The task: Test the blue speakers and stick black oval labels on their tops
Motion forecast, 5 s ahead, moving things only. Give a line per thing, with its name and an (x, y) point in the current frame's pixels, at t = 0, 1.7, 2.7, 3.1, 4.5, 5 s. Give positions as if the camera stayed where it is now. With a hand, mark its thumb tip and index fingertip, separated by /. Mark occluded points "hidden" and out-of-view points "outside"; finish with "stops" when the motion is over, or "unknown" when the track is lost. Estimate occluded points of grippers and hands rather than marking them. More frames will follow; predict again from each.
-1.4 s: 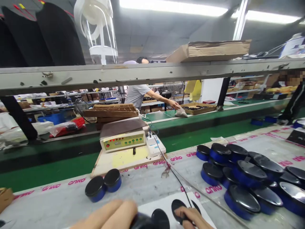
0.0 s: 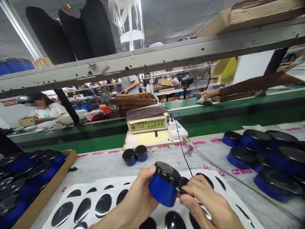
blue speaker with black top: (165, 184) (174, 186) (153, 152) stops
blue speaker with black top: (241, 158) (241, 158) (244, 154) (201, 156) (182, 188) (169, 186)
black test cable with plug: (183, 190) hidden hidden (227, 179) (184, 171) (197, 182)
left hand: (155, 164)/(170, 170) (174, 202)/(184, 204) (260, 166)/(246, 146) (204, 148)/(202, 143) (184, 202)/(202, 212) (164, 193)/(171, 170)

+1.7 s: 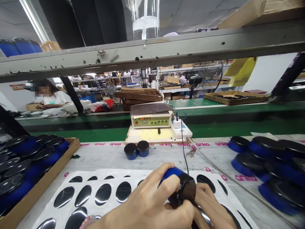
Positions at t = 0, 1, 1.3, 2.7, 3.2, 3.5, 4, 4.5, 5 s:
blue speaker with black top: (179, 186) (155, 149) stops
blue speaker with black top: (247, 165) (252, 162) (207, 159) (186, 188) (170, 185) (144, 160) stops
blue speaker with black top: (284, 200) (284, 200) (284, 200) (284, 200) (284, 200) (284, 200) (289, 197) (200, 167) (170, 180)
black test cable with plug: hidden hidden (235, 186) (189, 172) (202, 185) (210, 193) (223, 206) (232, 178) (194, 186)
left hand: (179, 202)/(190, 206) (270, 176)/(256, 153) (215, 151)/(211, 145) (190, 204)/(209, 217) (165, 191)/(175, 169) (141, 166)/(149, 152) outside/(287, 182) (199, 148)/(208, 153) (177, 173)/(173, 159)

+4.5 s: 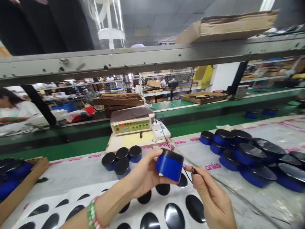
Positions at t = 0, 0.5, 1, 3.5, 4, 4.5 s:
blue speaker with black top: (170, 165) (142, 184) (144, 187) (146, 148) stops
blue speaker with black top: (223, 138) (223, 138) (223, 138) (226, 135) (175, 163) (142, 182)
black test cable with plug: (193, 170) (159, 186) (163, 190) hidden (188, 169) (164, 191)
left hand: (163, 149)/(173, 151) (140, 177)/(144, 162) (148, 190)/(145, 164) (239, 143)/(229, 130) (166, 143)/(181, 158) (150, 178)/(147, 159)
right hand: (193, 178)/(186, 167) (163, 191)/(157, 192) (166, 195)/(158, 193) unknown

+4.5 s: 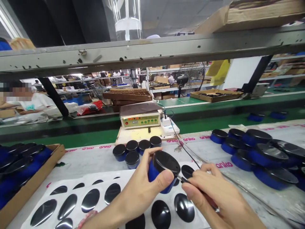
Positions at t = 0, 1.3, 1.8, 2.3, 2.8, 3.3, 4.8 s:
blue speaker with black top: (120, 152) (120, 152) (120, 152) (119, 152) (110, 147) stops
blue speaker with black top: (132, 147) (132, 147) (132, 147) (132, 147) hidden hidden (123, 150)
blue speaker with black top: (163, 170) (178, 183) (160, 155) (157, 156) stops
black test cable with plug: (183, 181) (197, 189) (180, 166) (168, 151) (160, 140) (155, 144) (167, 147)
left hand: (172, 168)/(163, 151) (176, 194)/(192, 199) (161, 165)/(161, 145) (121, 156)/(119, 140) (116, 150)/(105, 137) (114, 155)/(107, 138) (110, 151)/(106, 141)
right hand: (186, 184)/(197, 205) (191, 200)/(190, 211) unknown

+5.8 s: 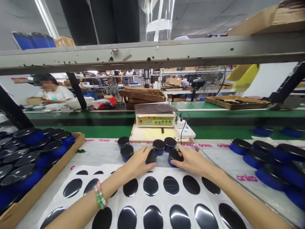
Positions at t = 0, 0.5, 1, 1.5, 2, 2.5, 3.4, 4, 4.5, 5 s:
blue speaker with black top: (127, 153) (131, 153) (126, 153) (121, 152) stops
blue speaker with black top: (151, 157) (168, 157) stops
blue speaker with black top: (240, 147) (240, 147) (249, 149) (190, 130) (169, 137) (172, 135) (171, 130) (168, 133) (144, 139) (155, 144)
blue speaker with black top: hidden hidden hidden hidden hidden hidden hidden hidden (267, 139) (248, 151)
black test cable with plug: (182, 141) (239, 166) (235, 160) (206, 125) (185, 135) (184, 137) (185, 133) (183, 135) (222, 151) (237, 160)
left hand: (156, 163)/(158, 148) (137, 141)/(134, 137) unknown
right hand: (173, 160)/(180, 156) (229, 132)/(232, 137) (232, 139)/(237, 136) (193, 137)/(191, 124) (186, 136)/(186, 144) (186, 139)/(190, 148) (177, 137)/(178, 144) (175, 142)/(179, 149) (206, 118)/(208, 128) (232, 137)/(233, 135)

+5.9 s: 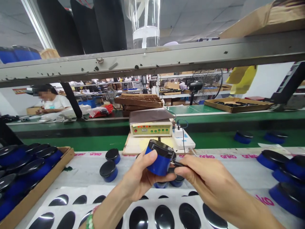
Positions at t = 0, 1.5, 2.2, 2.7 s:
blue speaker with black top: (159, 158) (156, 154) (197, 171) (197, 182)
black test cable with plug: (178, 164) (177, 153) (237, 169) (188, 145)
left hand: (157, 151)/(166, 152) (152, 163)/(167, 168) (204, 191)/(205, 158) (147, 171)/(152, 150)
right hand: (179, 168)/(181, 178) (174, 157)/(171, 165) (230, 127)/(228, 132) (174, 161)/(181, 159)

